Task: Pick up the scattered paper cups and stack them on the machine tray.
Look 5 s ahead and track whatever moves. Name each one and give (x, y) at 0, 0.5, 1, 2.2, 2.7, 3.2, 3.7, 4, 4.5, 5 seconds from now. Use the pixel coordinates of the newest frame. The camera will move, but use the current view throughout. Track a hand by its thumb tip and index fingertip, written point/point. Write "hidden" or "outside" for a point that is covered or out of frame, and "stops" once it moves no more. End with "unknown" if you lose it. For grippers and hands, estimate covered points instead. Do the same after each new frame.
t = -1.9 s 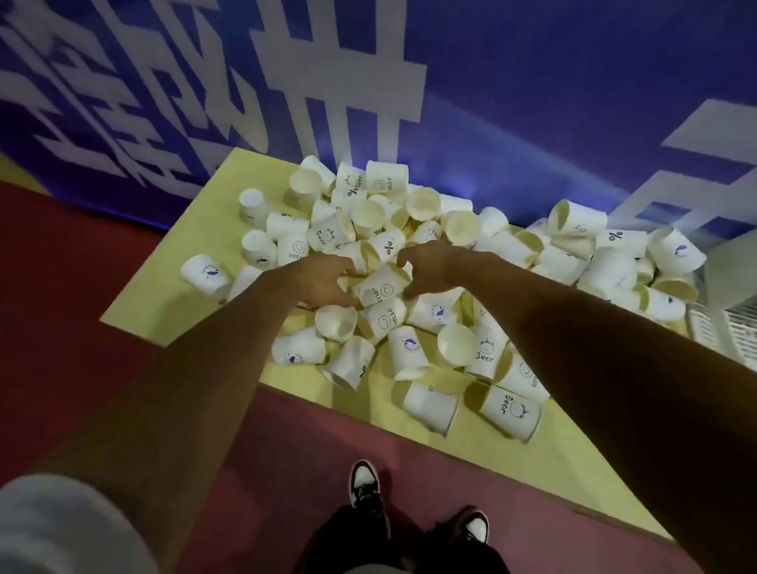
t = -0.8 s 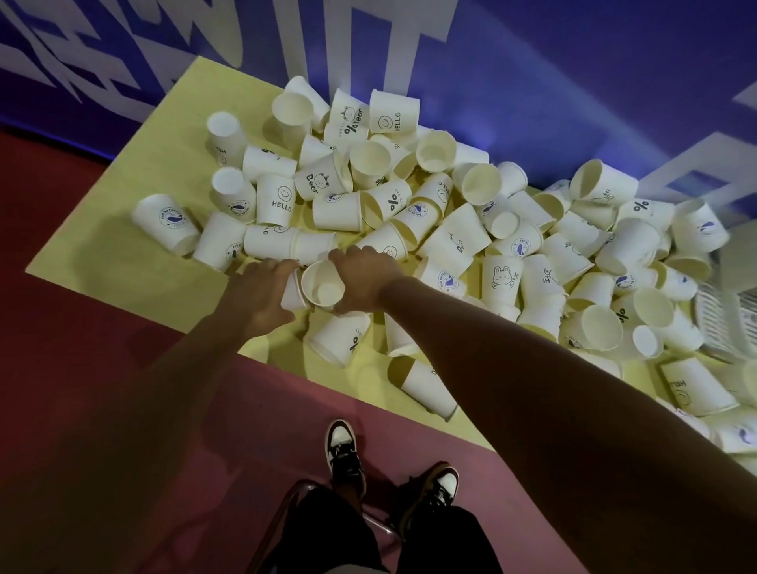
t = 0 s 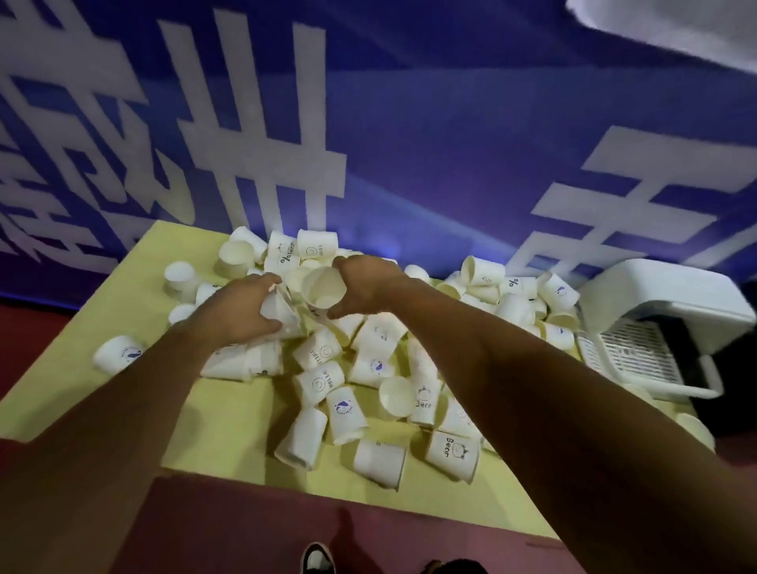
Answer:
white paper cup: (323, 289) (533, 266) (664, 308) (647, 337) (629, 345) (643, 348) (676, 358) (676, 358) (676, 358) hidden
white paper cup with blue logo: (279, 311) (463, 274) (588, 285) (617, 329) (610, 330) (614, 331) (653, 334) (667, 341) (662, 339) (649, 349)
left hand: (281, 328)/(279, 280) (450, 287)/(452, 245) (573, 299)/(568, 261) (615, 338)/(604, 313) (607, 341)/(598, 315) (615, 340)/(597, 314) (666, 347)/(644, 321) (668, 356)/(647, 325) (632, 356)/(611, 332) (612, 363)/(593, 341)
right hand: (325, 315)/(337, 275) (515, 291)/(523, 253) (639, 330)/(645, 299) (638, 352)/(650, 336) (620, 361)/(636, 347) (637, 354)/(651, 338) (655, 338)/(648, 332) (662, 340)/(661, 335) (654, 352)/(667, 330) (637, 362)/(656, 338)

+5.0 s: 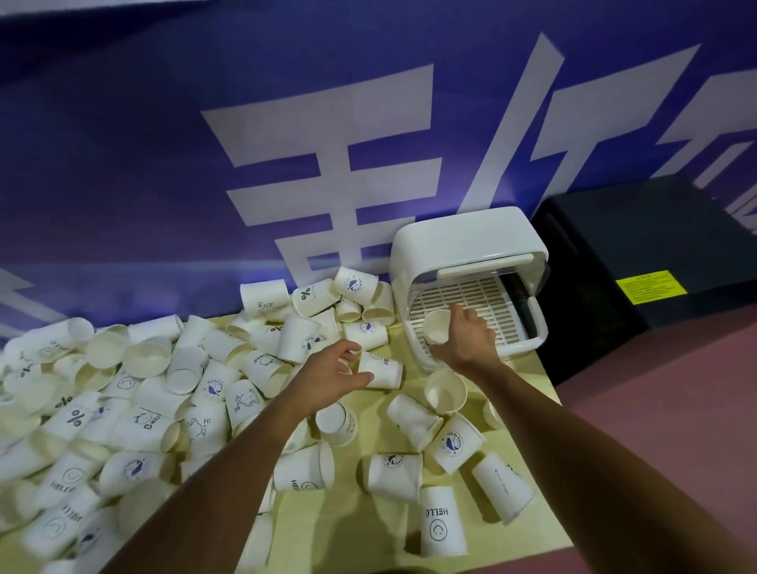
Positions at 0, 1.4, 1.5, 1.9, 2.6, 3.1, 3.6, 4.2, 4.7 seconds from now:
white paper cup: (446, 392) (440, 393) (442, 392) (440, 386) (461, 316) (447, 327) stops
white paper cup with Beer print: (336, 423) (338, 415) (344, 415) (357, 413) (383, 386) (384, 399) (386, 401) (394, 393) (410, 380)
left hand: (373, 375)/(363, 349) (354, 431)/(330, 394) (356, 429)/(335, 391) (363, 423)/(348, 388) (380, 400)/(355, 400) (395, 424)/(384, 409) (398, 424)/(375, 402) (408, 411)/(380, 391) (418, 426)/(393, 402)
right hand: (430, 348)/(451, 310) (425, 413)/(446, 369) (433, 417)/(452, 374) (432, 406)/(454, 369) (446, 331)/(475, 300) (436, 344)/(461, 309) (437, 344)/(459, 314) (401, 361)/(406, 369) (403, 375)/(416, 365)

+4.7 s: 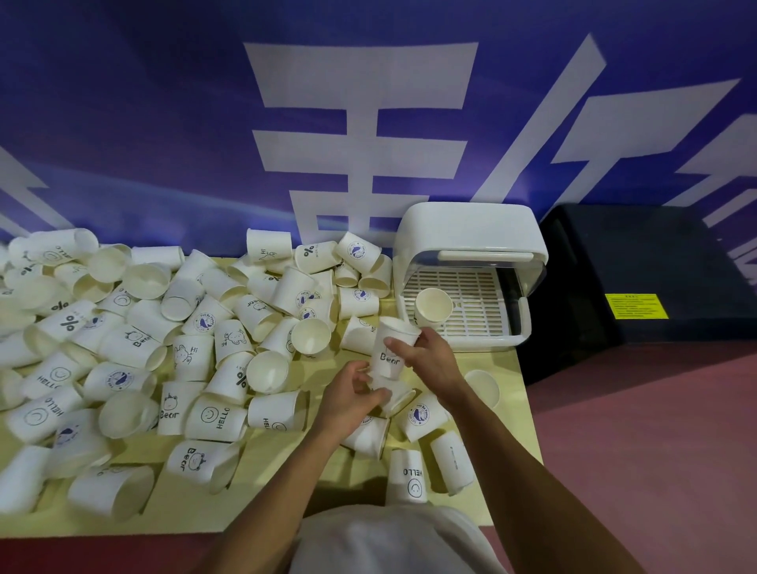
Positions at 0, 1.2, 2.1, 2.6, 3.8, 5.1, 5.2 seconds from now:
white paper cup with Beer print: (393, 348) (433, 307) (433, 307) hidden hidden hidden hidden
white paper cup: (397, 395) (397, 395) (382, 373) (416, 295) (440, 296) hidden hidden
white paper cup with blue logo: (367, 436) (367, 436) (364, 426) (373, 396) (375, 365) (427, 300) (443, 290)
left hand: (391, 390)/(372, 365) (358, 438)/(371, 400) (365, 440)/(367, 401) (366, 419)/(365, 379) (379, 383)/(359, 357) (403, 358)/(381, 329) (402, 362)/(382, 334)
right hand: (387, 341)/(401, 336) (401, 367)/(408, 355) (386, 393)/(407, 373) (406, 317)/(441, 295) (429, 314)/(457, 279) (423, 304)/(451, 283) (436, 297)/(465, 277)

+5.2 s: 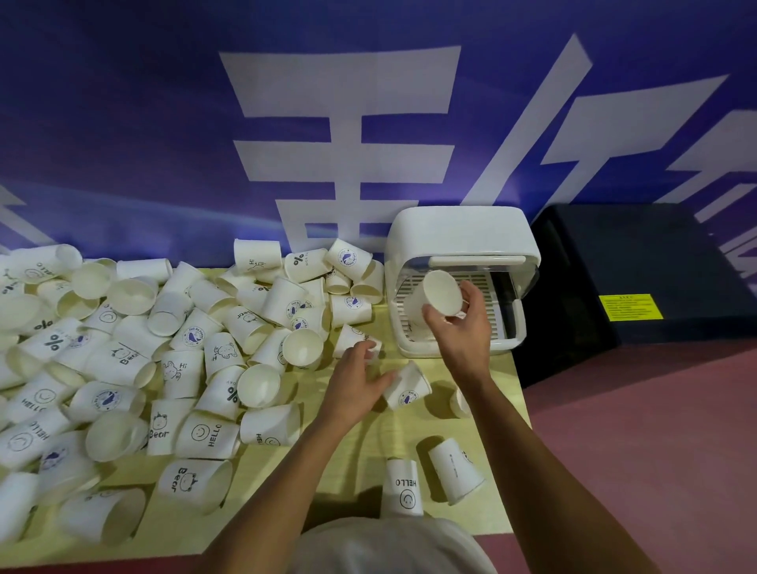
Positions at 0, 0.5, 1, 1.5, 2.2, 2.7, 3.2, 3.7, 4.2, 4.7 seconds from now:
white paper cup: (459, 404) (459, 404) (459, 404) (469, 370) (480, 337) (458, 291) (441, 298) (430, 307) stops
left hand: (396, 372)/(375, 344) (390, 372)/(370, 348) (388, 376)/(370, 352) (403, 405)/(387, 378) (405, 398)/(391, 373) (395, 389)/(382, 364) (395, 385)/(379, 362) (403, 385)/(386, 359) (413, 394)/(397, 356) (415, 393)/(395, 362)
right hand: (427, 306)/(457, 284) (428, 312)/(462, 286) (424, 325)/(459, 298) (453, 374)/(491, 358) (446, 340)/(489, 319) (432, 300)/(473, 276) (424, 312)/(463, 280) (435, 332)/(468, 306) (444, 384)/(466, 366) (441, 390)/(462, 373)

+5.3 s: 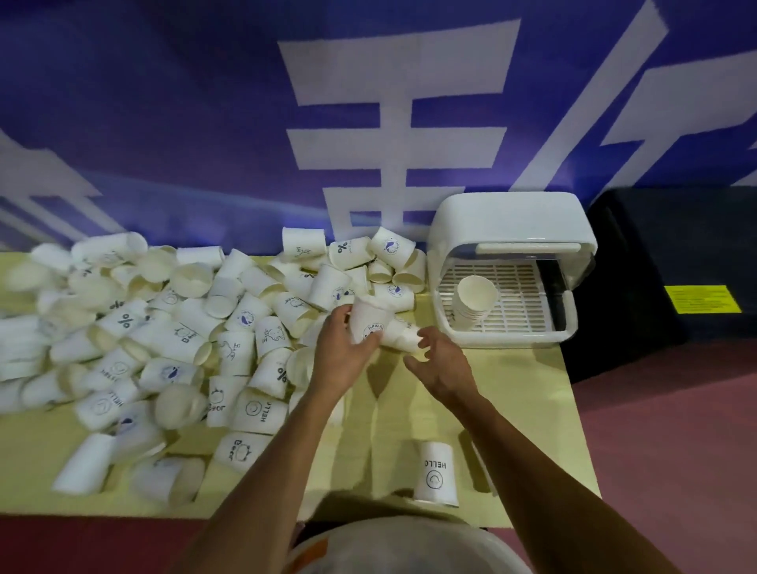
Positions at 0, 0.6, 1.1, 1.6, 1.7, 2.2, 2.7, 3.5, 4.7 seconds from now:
white paper cup with blue logo: (369, 321) (301, 317) (313, 311) (386, 304) (390, 305) (392, 307) (399, 305) (431, 300) (475, 293)
white paper cup: (346, 332) (345, 332) (367, 306) (487, 271) (490, 277) (480, 287) (477, 288) (477, 288) hidden
left hand: (380, 330)/(356, 310) (311, 329)/(286, 312) (323, 323)/(300, 308) (394, 319)/(370, 294) (399, 320)/(374, 294) (400, 324)/(377, 300) (408, 321)/(386, 297) (416, 339)/(395, 304) (411, 337)/(397, 310)
right hand: (405, 359)/(419, 335) (334, 350)/(360, 318) (352, 322)/(381, 289) (468, 283)/(503, 258) (472, 289)/(507, 263) (465, 303)/(500, 276) (442, 303)/(449, 295) (424, 302)/(445, 285) (462, 318)/(502, 287)

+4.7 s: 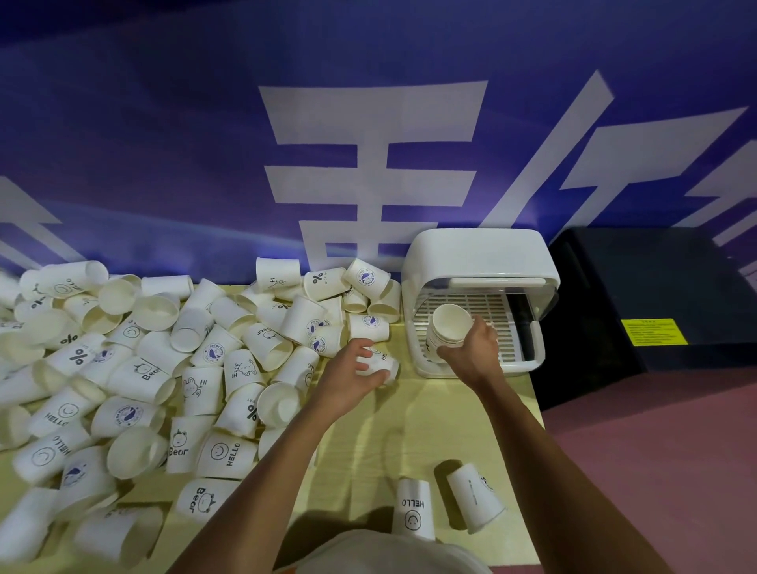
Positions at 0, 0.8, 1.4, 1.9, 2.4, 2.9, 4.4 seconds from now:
white paper cup with small print: (474, 496) (474, 496) (471, 494) (469, 488) (461, 411) (443, 365) (466, 312)
white paper cup with HELLO smiley: (414, 510) (414, 510) (412, 513) (414, 509) (405, 438) (397, 410) (407, 396)
left hand: (388, 371)/(374, 343) (424, 448)/(409, 422) (443, 487)/(422, 456) (437, 477)/(413, 448) (414, 406)/(396, 395) (398, 380)/(384, 369) (406, 365)/(393, 358)
right hand: (438, 351)/(475, 320) (453, 440)/(471, 412) (444, 486)/(471, 451) (451, 479)/(469, 453) (454, 390)/(470, 379) (450, 342)/(458, 356) (447, 331)/(472, 306)

